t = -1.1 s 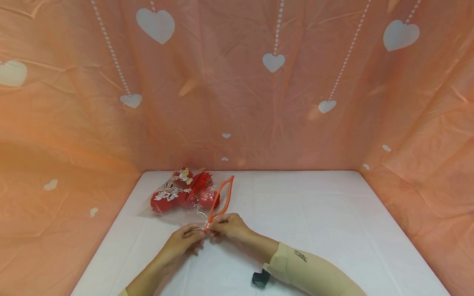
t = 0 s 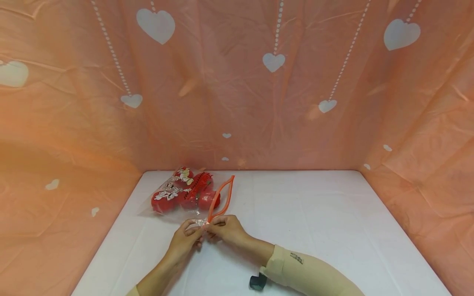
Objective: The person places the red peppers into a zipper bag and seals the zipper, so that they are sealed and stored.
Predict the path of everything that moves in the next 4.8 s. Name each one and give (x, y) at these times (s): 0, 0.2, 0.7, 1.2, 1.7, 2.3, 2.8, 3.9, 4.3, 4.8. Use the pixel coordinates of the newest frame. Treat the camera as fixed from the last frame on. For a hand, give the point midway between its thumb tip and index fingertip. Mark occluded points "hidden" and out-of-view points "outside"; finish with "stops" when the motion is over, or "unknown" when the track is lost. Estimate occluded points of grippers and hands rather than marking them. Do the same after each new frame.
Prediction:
right hand: (203, 228) (203, 227) (203, 225) (207, 223) (210, 219) (214, 213) (218, 206) (221, 197) (223, 191) (229, 184)

